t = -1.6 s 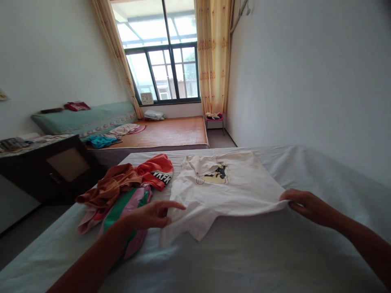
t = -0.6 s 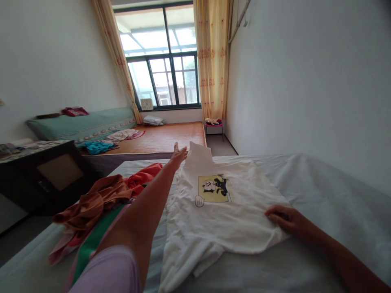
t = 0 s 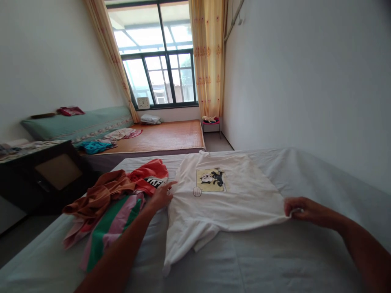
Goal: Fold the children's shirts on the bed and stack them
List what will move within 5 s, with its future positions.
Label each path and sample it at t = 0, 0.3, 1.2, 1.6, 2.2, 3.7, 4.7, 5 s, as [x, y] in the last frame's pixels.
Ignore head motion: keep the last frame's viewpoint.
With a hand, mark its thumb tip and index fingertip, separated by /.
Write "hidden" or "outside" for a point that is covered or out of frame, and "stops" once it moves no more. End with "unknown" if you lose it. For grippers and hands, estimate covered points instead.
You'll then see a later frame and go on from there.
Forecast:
white T-shirt with cartoon print: [220, 195] [220, 197] [220, 197] [220, 197] [220, 197] [219, 194] [220, 183] [221, 183]
left hand: [170, 195]/[176, 183] [185, 195]/[191, 189] [205, 230]/[216, 223] [205, 229]/[216, 224] [170, 239]/[181, 229] [179, 208]/[181, 209] [178, 197]/[181, 193] [179, 198]/[181, 196]
right hand: [290, 217]/[288, 219] [266, 204]/[260, 204] [215, 158]/[215, 155] [211, 170]/[209, 163] [271, 216]/[261, 206] [281, 192]/[273, 193] [272, 187]/[268, 186] [274, 184]/[270, 184]

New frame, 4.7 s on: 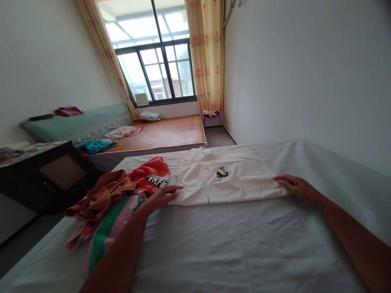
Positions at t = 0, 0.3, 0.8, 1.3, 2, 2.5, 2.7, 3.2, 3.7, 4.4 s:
white T-shirt with cartoon print: [223, 179] [224, 179] [224, 191] [226, 190] [225, 191] [220, 194] [219, 196] [222, 190] [225, 191] [219, 189]
left hand: [179, 197]/[183, 192] [180, 198]/[182, 196] [180, 208]/[184, 205] [208, 214]/[213, 200] [185, 194]/[187, 189] [182, 193]/[181, 180] [177, 195]/[184, 190] [188, 198]/[192, 188] [196, 204]/[196, 192] [195, 205]/[195, 192]
right hand: [278, 183]/[273, 181] [281, 180]/[277, 180] [283, 187]/[278, 183] [245, 209]/[234, 197] [227, 185]/[225, 181] [207, 193]/[205, 194] [211, 194]/[208, 197] [201, 199]/[193, 191] [234, 176]/[233, 170] [208, 160]/[207, 157]

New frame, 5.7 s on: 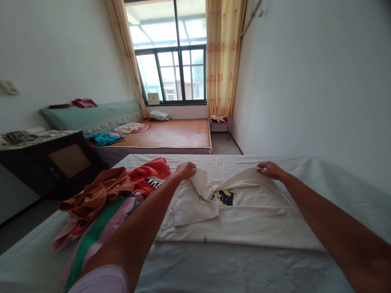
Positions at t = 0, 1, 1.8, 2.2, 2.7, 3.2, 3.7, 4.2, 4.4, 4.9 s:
white T-shirt with cartoon print: [229, 208] [234, 220] [230, 221] [230, 221] [231, 221] [229, 219] [230, 219] [228, 220] [226, 220] [233, 216]
left hand: [195, 171]/[195, 168] [175, 217]/[179, 216] [176, 201]/[181, 195] [170, 244]/[185, 231] [173, 246]/[187, 229] [181, 210]/[179, 217] [177, 199]/[179, 188] [178, 208]/[182, 198] [178, 206]/[181, 198] [201, 222]/[203, 205]

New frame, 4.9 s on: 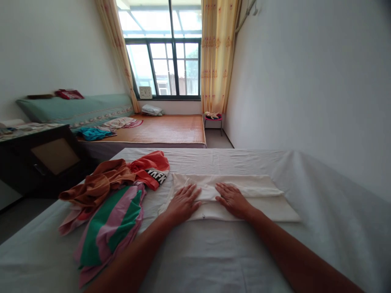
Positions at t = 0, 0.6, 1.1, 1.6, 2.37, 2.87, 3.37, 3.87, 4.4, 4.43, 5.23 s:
white T-shirt with cartoon print: [227, 198] [227, 198] [227, 198] [213, 198] [211, 199] [177, 202] [182, 198] [182, 200] [181, 199] [182, 198] [301, 194]
right hand: [217, 198]/[215, 187] [275, 191]/[280, 186] [274, 190]/[276, 193] [234, 192]/[235, 189] [249, 198]/[254, 200] [189, 195]/[187, 188] [204, 186]/[200, 185] [202, 197]/[200, 186] [192, 194]/[194, 182] [195, 192]/[197, 180] [293, 190]/[291, 182]

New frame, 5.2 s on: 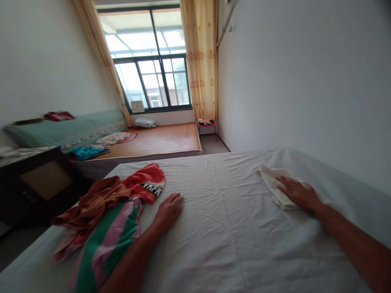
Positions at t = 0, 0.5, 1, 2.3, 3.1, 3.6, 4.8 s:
red T-shirt with lettered sleeves: [147, 181] [147, 181] [168, 188] [222, 186] [208, 172] [204, 178] [213, 182]
left hand: [181, 206]/[184, 199] [148, 199]/[155, 194] [188, 200]/[193, 197] [187, 195]/[193, 193] [154, 170]/[155, 166] [156, 180]/[158, 178] [149, 192]/[149, 189]
right hand: [284, 186]/[282, 178] [219, 193]/[213, 188] [205, 197]/[197, 196] [259, 159]/[261, 156] [248, 143]/[251, 134] [207, 199]/[204, 200] [277, 170]/[271, 165]

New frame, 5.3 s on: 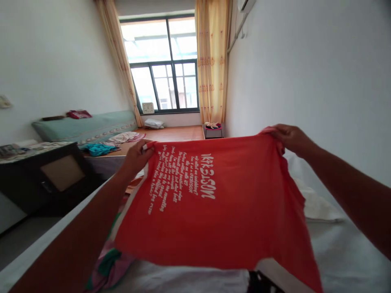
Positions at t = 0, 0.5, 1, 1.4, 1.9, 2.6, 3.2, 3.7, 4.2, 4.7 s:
red T-shirt with lettered sleeves: [217, 203] [213, 188] [212, 186] [218, 211] [217, 191] [216, 204] [219, 205] [213, 204] [214, 208] [217, 210]
pile of brown and green-pink striped clothes: [111, 248] [111, 248] [111, 248] [111, 248] [111, 248] [111, 248] [112, 214] [104, 214] stops
left hand: [156, 148]/[155, 145] [168, 200]/[177, 195] [162, 201]/[166, 203] [162, 220]/[165, 219] [174, 192]/[171, 184] [169, 206]/[172, 203] [154, 200]/[156, 196] [167, 195]/[167, 190] [163, 198]/[160, 188] [177, 181]/[179, 174]

